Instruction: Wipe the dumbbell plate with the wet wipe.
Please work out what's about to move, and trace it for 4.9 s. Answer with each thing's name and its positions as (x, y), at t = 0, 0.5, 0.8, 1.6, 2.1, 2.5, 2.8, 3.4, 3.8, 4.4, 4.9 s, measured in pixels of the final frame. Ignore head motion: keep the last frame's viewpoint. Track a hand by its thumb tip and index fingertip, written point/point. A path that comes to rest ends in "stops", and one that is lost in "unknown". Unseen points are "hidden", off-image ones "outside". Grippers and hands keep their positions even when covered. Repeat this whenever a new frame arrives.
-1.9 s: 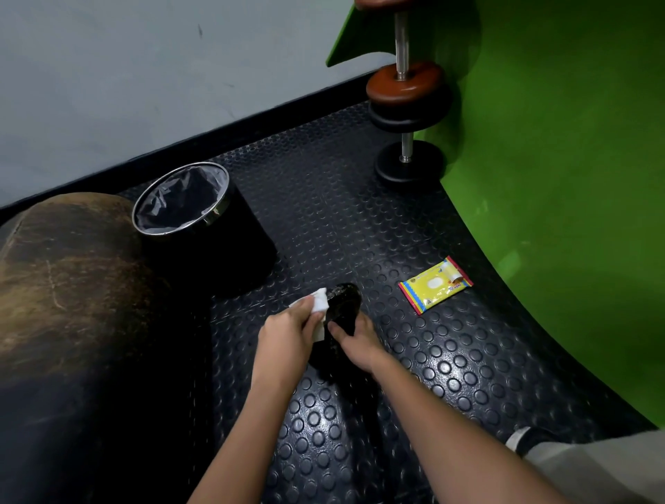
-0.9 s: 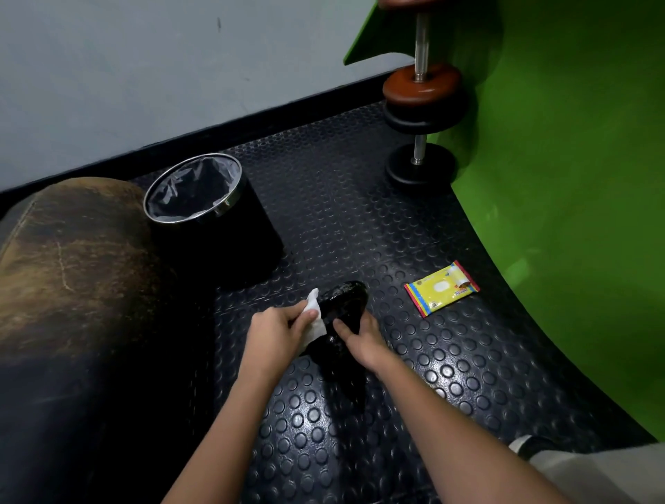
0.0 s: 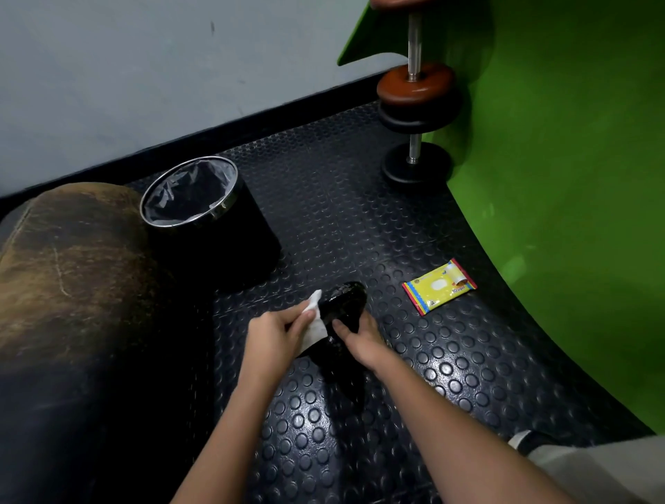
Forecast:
white wet wipe: (314, 321) (315, 319) (322, 309) (309, 324) (324, 308) (304, 330) (318, 320) (308, 327) (320, 316) (311, 325) (326, 311)
left hand: (313, 310)/(313, 299) (312, 310)/(313, 298) (319, 308)/(324, 295) (303, 310)/(306, 304) (320, 306)/(327, 290) (297, 314)/(300, 313) (308, 300)/(303, 330) (296, 313)/(298, 336) (312, 296)/(303, 320) (303, 304)/(299, 332) (322, 315)/(325, 301)

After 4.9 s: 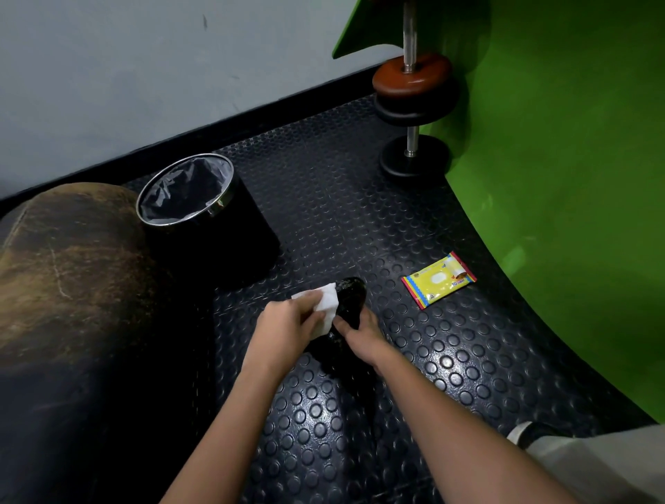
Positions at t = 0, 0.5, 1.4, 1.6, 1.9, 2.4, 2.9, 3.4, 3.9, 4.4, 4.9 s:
white wet wipe: (324, 307) (310, 321) (310, 322) (322, 309) (323, 303) (326, 308) (314, 311) (337, 295) (316, 315) (337, 299) (317, 315)
left hand: (320, 311)/(323, 297) (305, 310)/(306, 304) (308, 308)/(309, 308) (319, 302)/(320, 305) (317, 308)/(318, 301) (317, 294)/(318, 316) (310, 315)/(313, 299) (333, 296)/(331, 295) (312, 305)/(317, 301) (333, 290)/(337, 280) (309, 295)/(302, 316)

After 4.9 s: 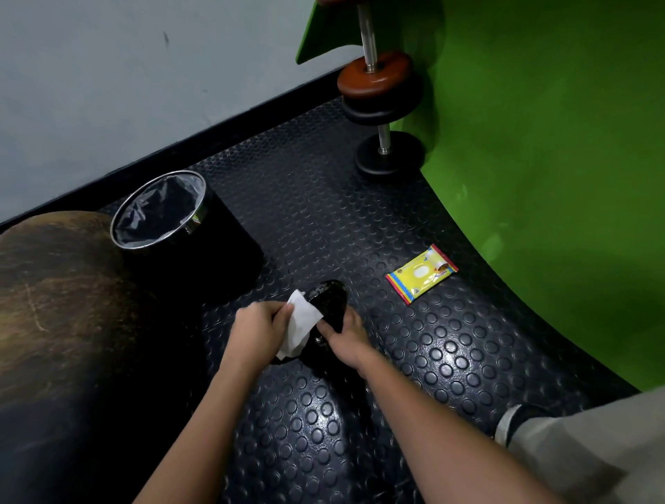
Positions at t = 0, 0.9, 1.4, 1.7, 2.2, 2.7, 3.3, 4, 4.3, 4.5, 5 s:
white wet wipe: (299, 322) (303, 318) (304, 316) (316, 304) (296, 324) (320, 299) (312, 308) (308, 314) (323, 298) (313, 307) (317, 303)
left hand: (289, 304)/(285, 325) (289, 303)/(290, 327) (292, 301)/(296, 312) (306, 295)/(311, 301) (281, 312)/(288, 325) (310, 296)/(314, 300) (301, 300)/(306, 307) (296, 306)/(302, 305) (315, 292)/(316, 289) (303, 303)/(306, 295) (308, 299)/(311, 293)

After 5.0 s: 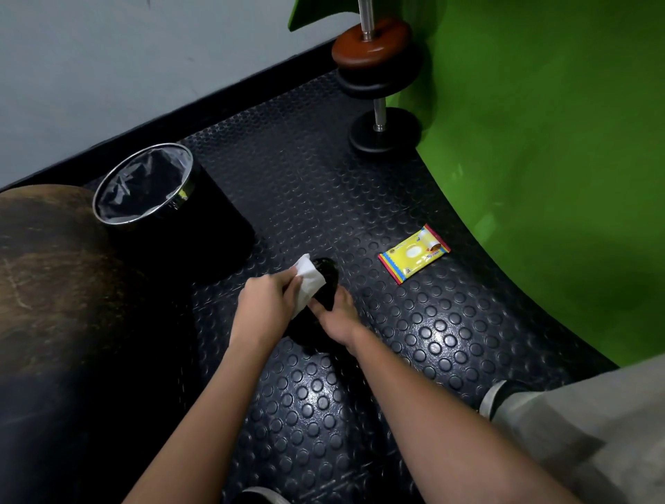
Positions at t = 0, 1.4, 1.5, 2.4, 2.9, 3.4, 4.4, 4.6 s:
white wet wipe: (308, 281) (275, 313) (276, 313) (280, 307) (272, 311) (285, 304) (281, 310) (299, 295)
black dumbbell plate: (324, 289) (307, 295) (308, 294) (309, 295) (304, 294) (311, 292) (307, 294) (320, 289)
left hand: (298, 276)/(302, 270) (265, 281)/(275, 299) (266, 279)/(271, 294) (280, 267)/(284, 293) (268, 279)/(282, 306) (279, 269)/(288, 298) (273, 279)/(282, 293) (293, 260)/(296, 282)

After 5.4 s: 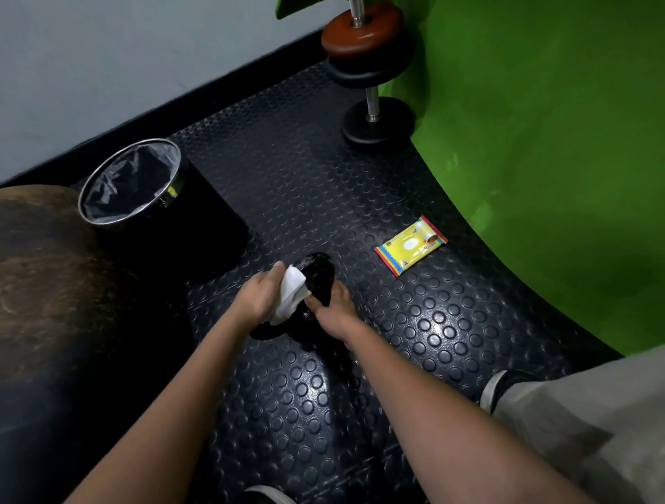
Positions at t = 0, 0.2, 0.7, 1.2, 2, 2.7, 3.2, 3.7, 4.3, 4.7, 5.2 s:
white wet wipe: (290, 293) (276, 305) (288, 294) (277, 303) (270, 307) (277, 295) (269, 308) (271, 303) (285, 289) stops
black dumbbell plate: (315, 285) (304, 289) (315, 285) (305, 290) (302, 290) (306, 288) (301, 290) (302, 290) (310, 287) stops
left hand: (281, 261)/(290, 293) (269, 275)/(280, 306) (288, 258)/(292, 287) (274, 304)/(270, 300) (278, 315)/(266, 299) (298, 300)/(275, 278) (272, 324)/(261, 305) (274, 318)/(262, 300) (287, 300)/(275, 287) (284, 302)/(271, 294) (284, 304)/(269, 294)

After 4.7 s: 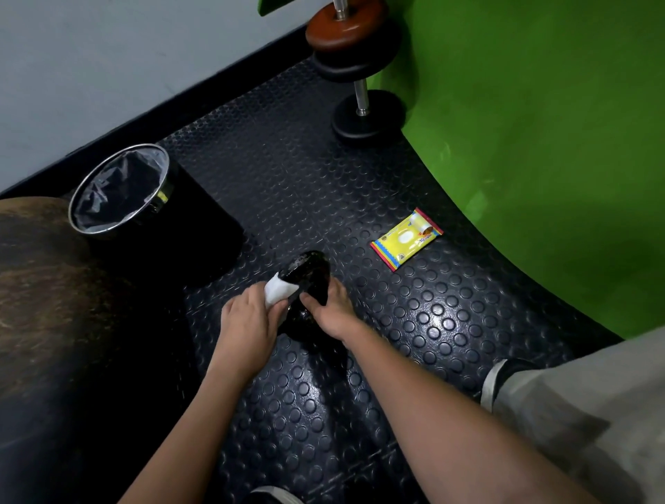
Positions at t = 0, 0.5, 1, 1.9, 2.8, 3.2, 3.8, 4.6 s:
white wet wipe: (279, 290) (282, 288) (298, 271) (305, 264) (317, 260) (297, 279) (317, 260) (319, 262)
black dumbbell plate: (304, 287) (307, 285) (314, 286) (317, 284) (318, 287) (312, 286) (318, 286) (320, 289)
left hand: (280, 302)/(267, 295) (280, 304)/(264, 295) (297, 283)/(281, 285) (303, 276)/(288, 268) (313, 261)/(305, 252) (291, 279)/(288, 277) (312, 259)/(300, 265) (314, 256)/(297, 264)

